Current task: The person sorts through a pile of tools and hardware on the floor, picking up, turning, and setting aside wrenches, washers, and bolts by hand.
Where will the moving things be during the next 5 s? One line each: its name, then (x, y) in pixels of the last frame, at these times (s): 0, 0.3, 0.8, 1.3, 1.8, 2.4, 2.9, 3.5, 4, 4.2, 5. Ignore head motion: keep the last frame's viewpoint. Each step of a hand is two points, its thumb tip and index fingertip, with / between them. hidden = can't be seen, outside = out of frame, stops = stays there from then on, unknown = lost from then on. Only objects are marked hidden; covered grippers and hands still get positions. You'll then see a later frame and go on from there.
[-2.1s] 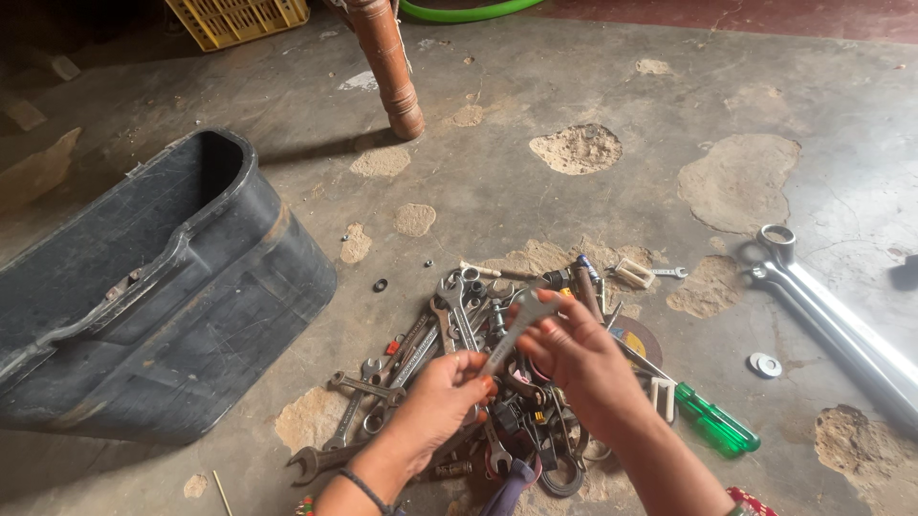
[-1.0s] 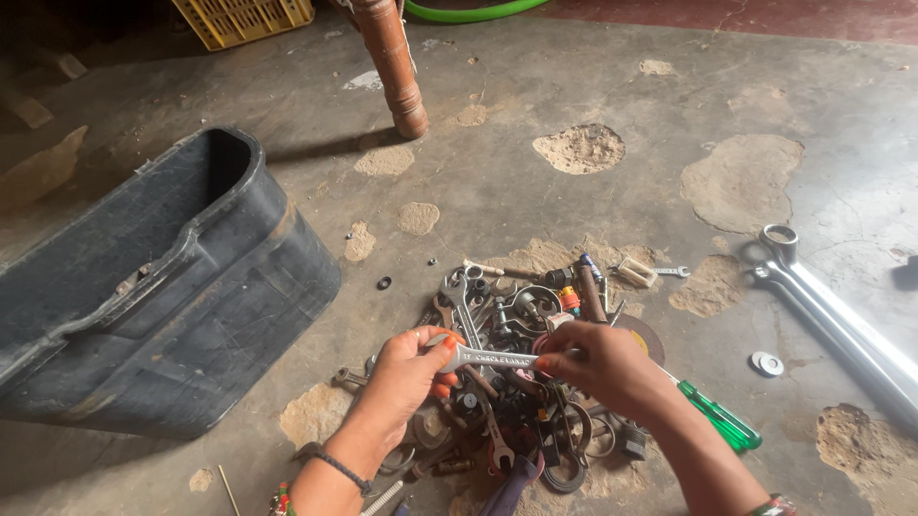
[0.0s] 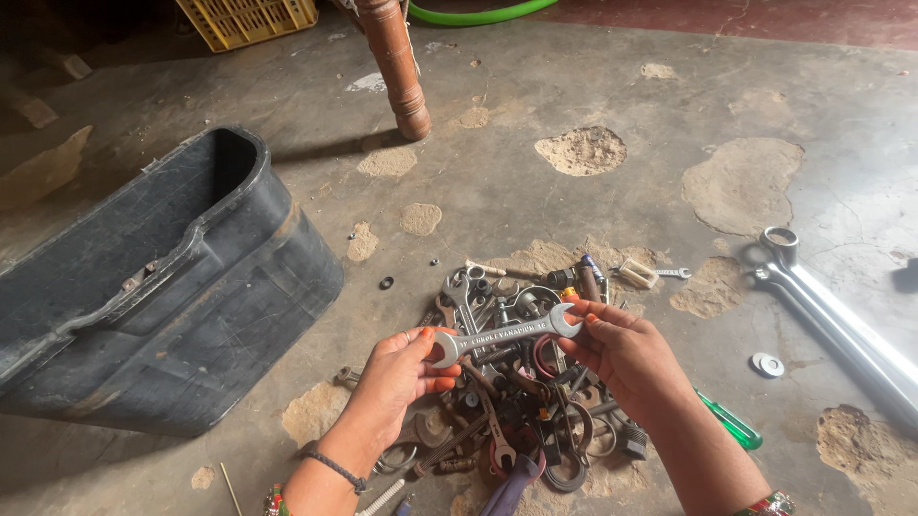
silver double open-ended wrench: (505, 334) (506, 330) (506, 330) (505, 328) (502, 328) (500, 326) (528, 316) (659, 314) (785, 331) (805, 322) (803, 342)
left hand: (429, 331)/(453, 338) (430, 331)/(447, 325) (432, 333)/(446, 324) (432, 332)/(446, 320) (432, 335)/(442, 323) (430, 334)/(440, 321) (453, 311)/(458, 295) (588, 285)/(586, 276) (753, 291)/(716, 286) (769, 269)/(730, 273) (453, 309)/(462, 299)
right hand: (593, 314)/(569, 308) (587, 315)/(571, 302) (583, 315)/(569, 302) (578, 319)/(569, 303) (584, 317)/(569, 302) (576, 323)/(568, 303) (587, 328)/(589, 306) (661, 355)/(680, 335) (800, 374)/(799, 371) (789, 375)/(817, 368) (578, 358)/(564, 342)

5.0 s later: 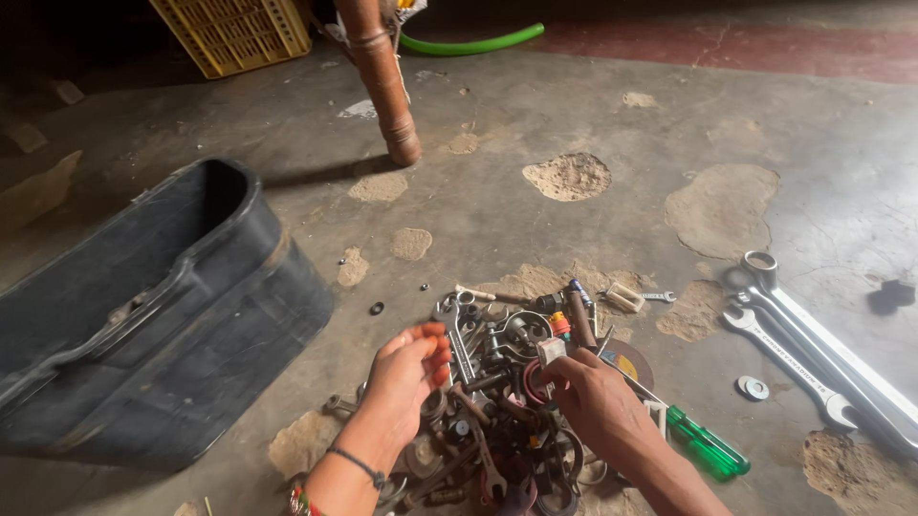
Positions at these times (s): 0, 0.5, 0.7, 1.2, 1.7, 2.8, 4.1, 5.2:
silver double open-ended wrench: (790, 364) (790, 364) (790, 364) (790, 364) (790, 364) (749, 350) (508, 373) (508, 373)
long shiny chrome ring spanner: hidden (397, 385) (397, 385) (397, 385) (396, 382) (571, 354) (566, 357) (760, 330)
left hand: (433, 342)/(442, 331) (377, 396)/(378, 383) (376, 401)/(373, 383) (393, 412)/(380, 402) (394, 404)/(385, 401) (576, 378)/(568, 401) (569, 408)/(567, 397) (645, 410)/(641, 401)
right hand: (557, 388)/(543, 372) (478, 463)/(468, 446) (461, 473)/(450, 456) (442, 493)/(426, 452) (446, 478)/(431, 443) (719, 370)/(750, 351) (587, 361)/(569, 352) (755, 349)/(754, 314)

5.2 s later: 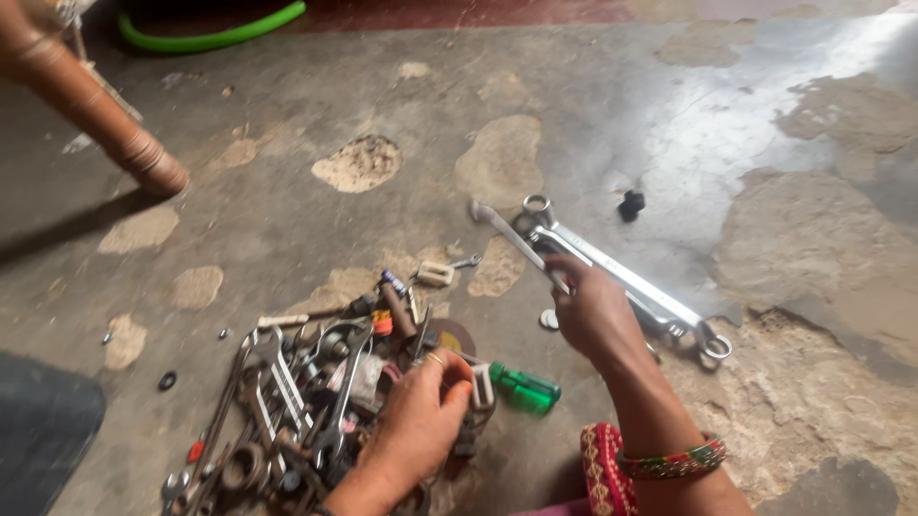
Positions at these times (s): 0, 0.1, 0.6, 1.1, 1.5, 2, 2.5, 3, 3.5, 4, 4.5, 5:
long shiny chrome ring spanner: (552, 272) (565, 303) (590, 304) stops
small tarnished ring spanner: (264, 413) (264, 413) (264, 413) (264, 413) (264, 413) (264, 413) (264, 413) (264, 413) (264, 413) (243, 426) (292, 481) (290, 462)
left hand: (470, 383)/(468, 374) (465, 364)/(462, 346) (491, 364)/(488, 320) (489, 368)/(482, 324) (387, 385)/(390, 353) (268, 509)/(267, 481) (293, 477)/(286, 455) (284, 486)/(289, 462) (252, 432)/(249, 420) (200, 435)/(204, 420) (309, 462)/(323, 441) (306, 443)/(313, 426)
right hand: (553, 291)/(547, 258) (563, 308)/(549, 278) (591, 309)/(590, 293) (593, 306)/(584, 294) (397, 384)/(400, 369) (325, 466)/(315, 459) (327, 505)/(313, 489) (318, 507)/(308, 492) (309, 503)/(298, 487) (320, 511)/(312, 488) (330, 477)/(318, 476) (333, 500)/(334, 463)

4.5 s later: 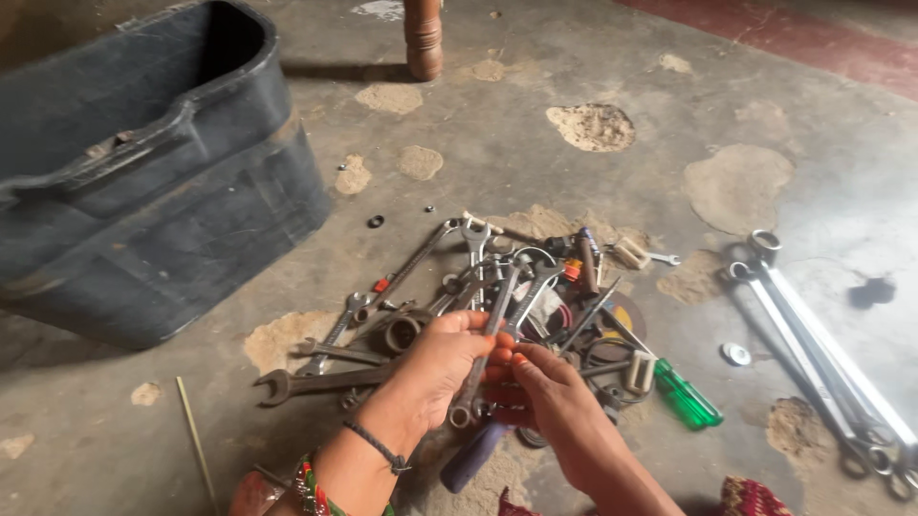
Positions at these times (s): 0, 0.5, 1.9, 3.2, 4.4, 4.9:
small tarnished ring spanner: (488, 341) (495, 324) (529, 325) (507, 320) (495, 328) (501, 328)
left hand: (496, 336)/(507, 327) (495, 320)/(501, 312) (529, 328)/(524, 311) (491, 314)/(493, 297) (459, 314)/(476, 296) (466, 315)/(479, 295)
right hand: (518, 355)/(494, 352) (515, 373)/(510, 349) (542, 371)/(536, 372) (567, 394)/(551, 359) (535, 386)/(522, 361) (547, 369)/(530, 358)

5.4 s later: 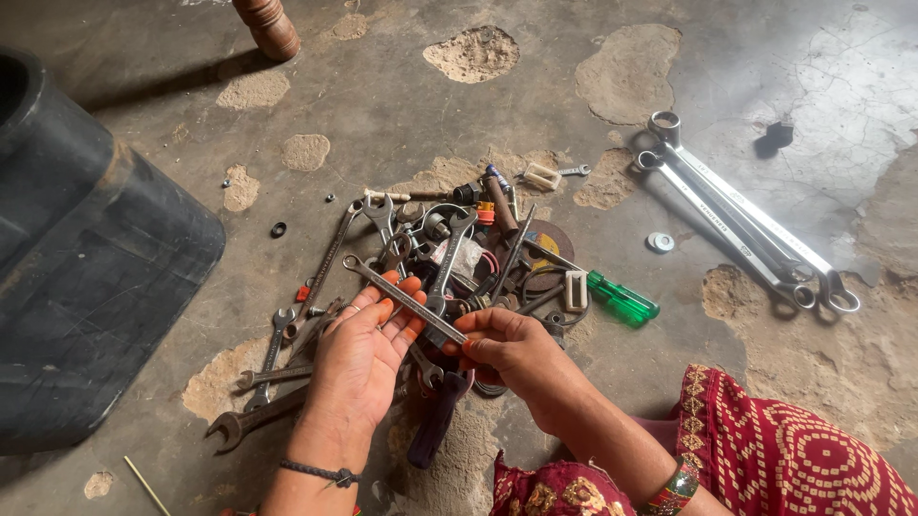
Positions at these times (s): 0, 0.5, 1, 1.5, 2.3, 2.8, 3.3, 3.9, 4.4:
small tarnished ring spanner: (412, 305) (418, 306) (413, 305) (430, 294) (439, 296) (451, 300) (461, 315) (466, 306) (467, 304)
tarnished steel ring spanner: (324, 265) (324, 265) (324, 265) (324, 265) (320, 273) (359, 320) (396, 323) (400, 323) (402, 337)
left hand: (384, 304)/(394, 275) (395, 304)/(404, 279) (393, 300)/(409, 280) (331, 287)/(331, 275) (321, 279)/(310, 277) (346, 298)/(392, 308) (387, 319)/(407, 307) (393, 323)/(406, 304) (405, 321)/(400, 311)
right hand: (468, 339)/(456, 329) (454, 360)/(447, 350) (449, 344)/(433, 348) (446, 317)/(427, 329) (446, 312)/(435, 335) (446, 322)/(437, 311) (462, 328)/(446, 322) (474, 307)/(452, 313) (476, 304)/(451, 312)

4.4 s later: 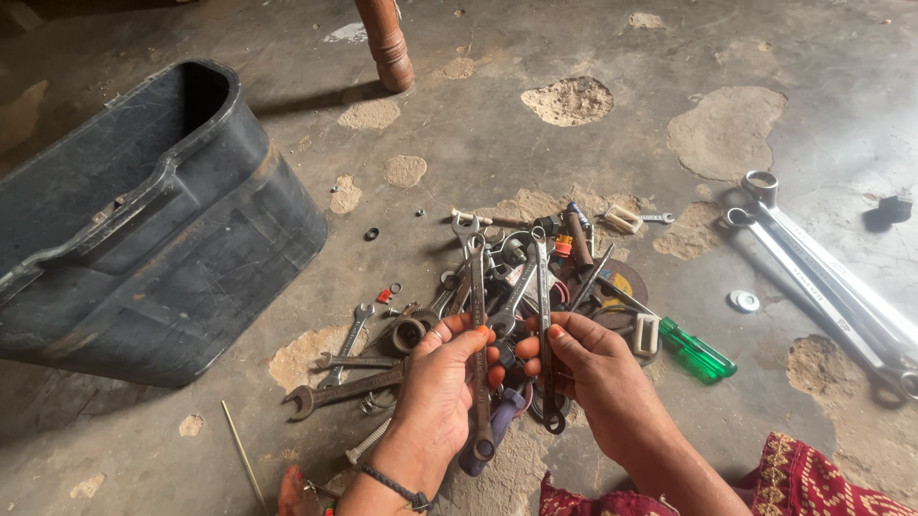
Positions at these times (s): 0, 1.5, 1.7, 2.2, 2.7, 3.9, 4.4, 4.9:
small tarnished ring spanner: (545, 324) (560, 320) (558, 315) (550, 327) (550, 333) (606, 314) (798, 305) (810, 301)
tarnished steel ring spanner: (479, 344) (477, 326) (473, 338) (476, 344) (480, 343) (573, 373) (699, 296) (708, 293)
left hand: (484, 330)/(480, 320) (473, 333)/(475, 305) (466, 328)/(477, 312) (477, 333)/(490, 320) (490, 341)/(496, 323) (575, 319)/(591, 320) (702, 295)/(709, 288) (726, 289)/(729, 295)
right hand: (554, 325)/(528, 329) (562, 328)/(558, 322) (570, 315)/(559, 320) (555, 328)/(541, 320) (548, 343)/(541, 328) (600, 327)/(599, 305) (794, 330)/(783, 312) (793, 296)/(801, 271)

